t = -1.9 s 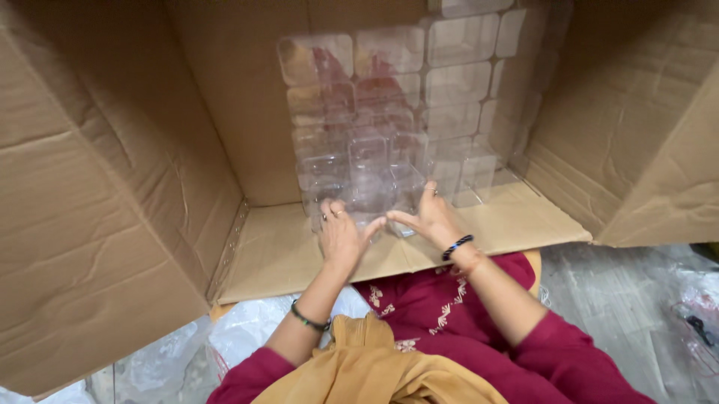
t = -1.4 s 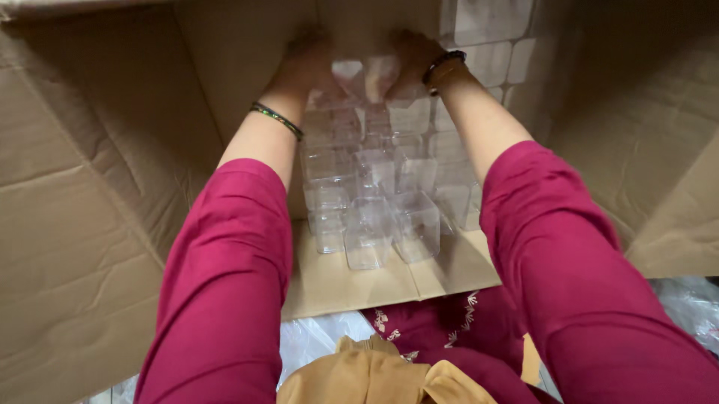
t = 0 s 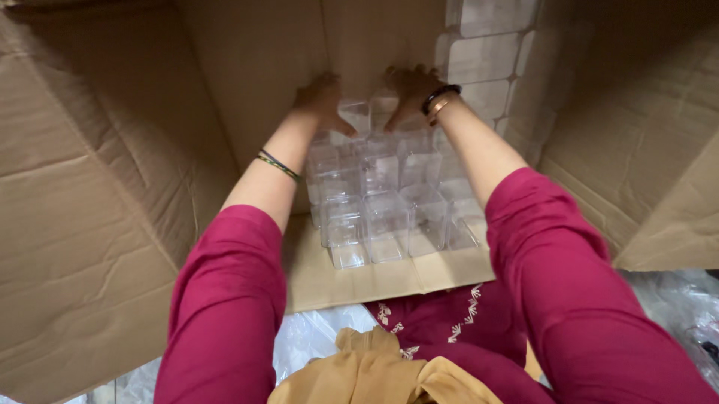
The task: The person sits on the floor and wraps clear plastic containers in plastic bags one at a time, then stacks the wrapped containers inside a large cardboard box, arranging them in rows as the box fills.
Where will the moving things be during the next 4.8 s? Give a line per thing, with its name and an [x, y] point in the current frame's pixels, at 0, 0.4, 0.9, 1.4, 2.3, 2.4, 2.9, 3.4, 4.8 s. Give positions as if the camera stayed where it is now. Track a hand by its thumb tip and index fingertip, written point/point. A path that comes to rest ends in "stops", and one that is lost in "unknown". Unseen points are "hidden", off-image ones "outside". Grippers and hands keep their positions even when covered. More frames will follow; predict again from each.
clear plastic container: [351, 119] [329, 174] [336, 159] stops
clear plastic container: [391, 112] [446, 194] [423, 188] hidden hidden hidden hidden hidden hidden
clear plastic container: hidden hidden [484, 59] [468, 64] [483, 113] [458, 147] [357, 241] [348, 243] hidden
clear plastic container: hidden hidden [496, 16] [478, 10] [514, 159] [527, 170] [493, 244] stops
left hand: [352, 136]/[340, 79] [336, 196]/[297, 158] [381, 198]/[338, 163] [487, 74]/[462, 42] [496, 148]/[482, 93] [461, 169]/[437, 113] [383, 253]/[315, 212] [364, 259]/[309, 222] [464, 124]/[474, 72]
right hand: [393, 133]/[388, 77] [438, 201]/[472, 164] [465, 169]/[494, 140] [477, 46]/outside [493, 171]/[544, 102] [491, 200]/[539, 135] [488, 185]/[519, 144] [508, 57]/[601, 22] [560, 136]/[626, 80]

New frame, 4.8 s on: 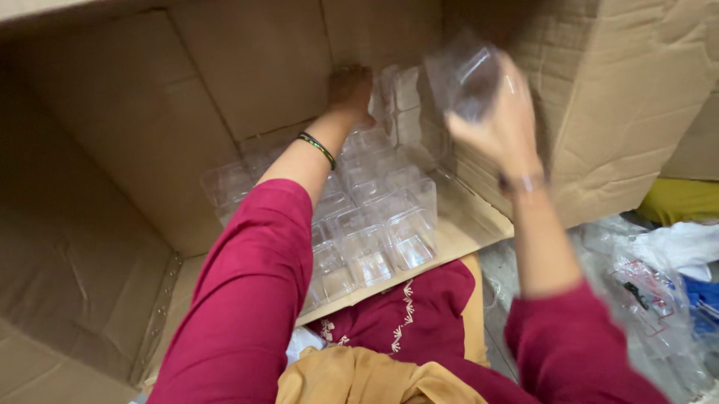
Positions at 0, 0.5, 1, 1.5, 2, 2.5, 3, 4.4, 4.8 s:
clear plastic container: [380, 95] [262, 177] [291, 316] [295, 311] [300, 316] [281, 322] stops
clear plastic container: hidden hidden hidden [414, 94] [352, 291] [330, 299] stops
clear plastic container: hidden hidden hidden hidden [424, 135] [423, 124] [424, 134] [374, 279] [374, 279]
clear plastic container: [463, 79] [452, 217] stops
left hand: [371, 124]/[368, 72] [299, 194]/[226, 154] [322, 305]/[252, 291] [318, 320]/[253, 283] [311, 307]/[252, 280] outside outside [240, 371]/[225, 351] [234, 372]/[209, 351]
right hand: [448, 123]/[490, 62] [430, 235]/[473, 194] [409, 165]/[433, 131] [408, 111]/[418, 64] [358, 294]/[379, 248] [427, 126]/[429, 84] [433, 137]/[447, 96] [441, 179]/[455, 157] [422, 164]/[412, 131]

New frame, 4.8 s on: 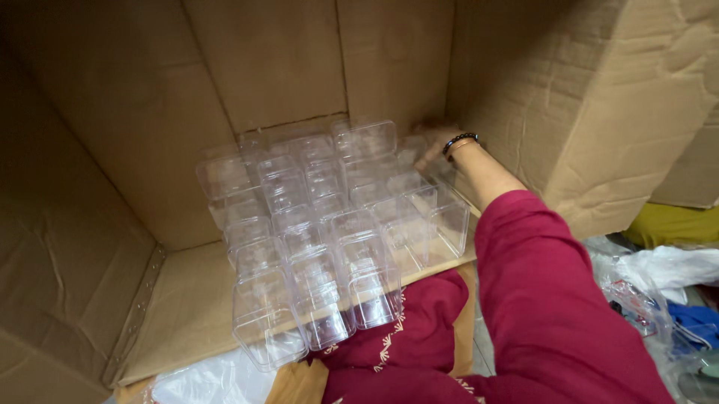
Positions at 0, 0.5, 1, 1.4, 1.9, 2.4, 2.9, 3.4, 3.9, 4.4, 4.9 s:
packet of plastic bags: [213, 382] [213, 382] [213, 382] [213, 382] [213, 382] [213, 382] outside outside outside outside outside
clear plastic container: [418, 151] [446, 240] [420, 267] stops
clear plastic container: hidden hidden hidden [412, 168] [525, 202] [471, 234] stops
left hand: [213, 376]/[188, 352] [274, 343]/[208, 298] [247, 333]/[205, 299] [198, 333]/[163, 316] [203, 333]/[180, 304] outside outside outside outside outside [176, 396]/[171, 391]
right hand: [420, 171]/[411, 138] [454, 247]/[467, 210] [469, 161]/[481, 139] [432, 194]/[417, 158] [511, 216]/[548, 183] [511, 250]/[508, 243] outside outside/[199, 401] outside outside [211, 395]/[197, 367]

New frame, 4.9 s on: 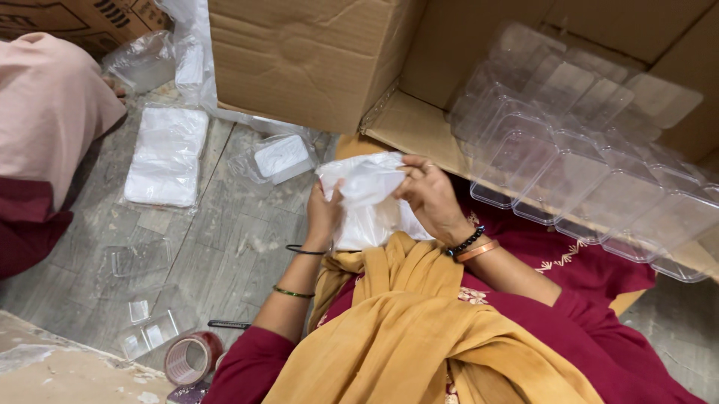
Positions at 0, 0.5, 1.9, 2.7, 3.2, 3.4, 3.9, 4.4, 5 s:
packet of plastic bags: [365, 208] [330, 198] [279, 251] stops
bunch of thin plastic bags: [365, 180] [544, 186] [483, 170] [506, 159] [434, 175] [481, 173] [463, 193] [470, 135] [476, 169]
left hand: [342, 185]/[335, 181] [313, 171]/[310, 159] [495, 135]/[497, 119] [384, 85]/[408, 78] [401, 77]/[420, 77] [306, 49]/[353, 43] [302, 26]/[343, 35] [460, 136]/[470, 124] [488, 154]/[490, 137]
right hand: [403, 187]/[405, 163] [562, 191]/[552, 179] [502, 186]/[465, 153] [504, 207]/[474, 200] [464, 200]/[450, 205] [491, 208]/[468, 204] [491, 208]/[470, 205] [501, 177]/[481, 181] [506, 172]/[501, 165]

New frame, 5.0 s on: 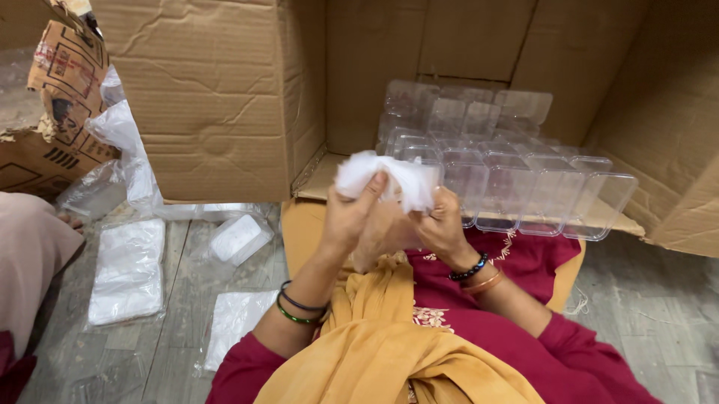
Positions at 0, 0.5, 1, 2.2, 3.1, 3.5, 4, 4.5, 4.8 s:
bunch of thin plastic bags: [385, 196] [391, 228] [411, 235] [402, 243] [398, 232] [365, 240] [331, 280] [258, 305] [262, 289]
clear plastic container: [421, 177] [421, 177] [421, 177] [421, 177] [417, 191] [359, 205] [333, 251] [239, 243] [227, 233]
left hand: [385, 182]/[385, 169] [382, 196]/[394, 210] [404, 197]/[410, 202] [409, 213]/[402, 211] [388, 175]/[391, 171] [330, 193]/[339, 193] [306, 239]/[321, 237] [225, 254]/[238, 256] [250, 237]/[238, 252]
right hand: [411, 192]/[406, 188] [395, 215]/[400, 223] [430, 191]/[427, 200] [432, 204]/[431, 209] [443, 186]/[447, 169] [387, 195]/[386, 204] [349, 221]/[350, 230] [340, 237]/[346, 233] [339, 238]/[345, 233]

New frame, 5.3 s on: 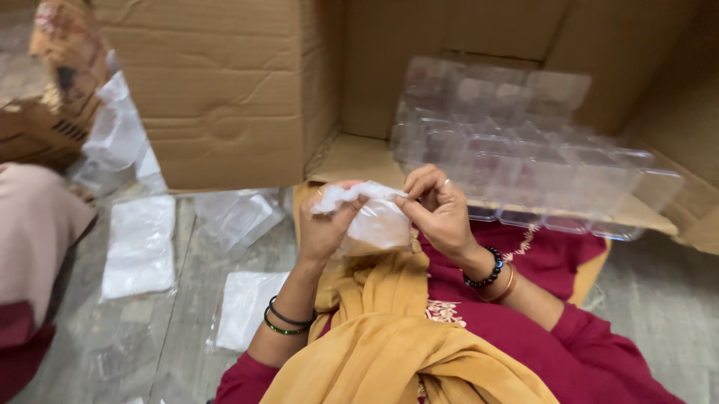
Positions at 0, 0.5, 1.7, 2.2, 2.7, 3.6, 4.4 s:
bunch of thin plastic bags: [365, 215] [411, 224] [425, 263] [440, 214] [422, 234] [253, 260] [394, 224]
clear plastic container: [485, 185] [485, 185] [485, 185] [472, 178] [432, 201] [240, 213] [219, 212]
left hand: [365, 195]/[358, 180] [419, 192]/[409, 189] [415, 225]/[422, 226] [456, 166]/[458, 168] [411, 175]/[419, 177] [225, 214]/[225, 221] [407, 184]/[399, 175]
right hand: [394, 197]/[407, 183] [444, 192]/[442, 189] [485, 222]/[482, 225] [505, 164]/[502, 170] [460, 183]/[456, 193] [387, 215]/[392, 217] [432, 181]/[428, 183]

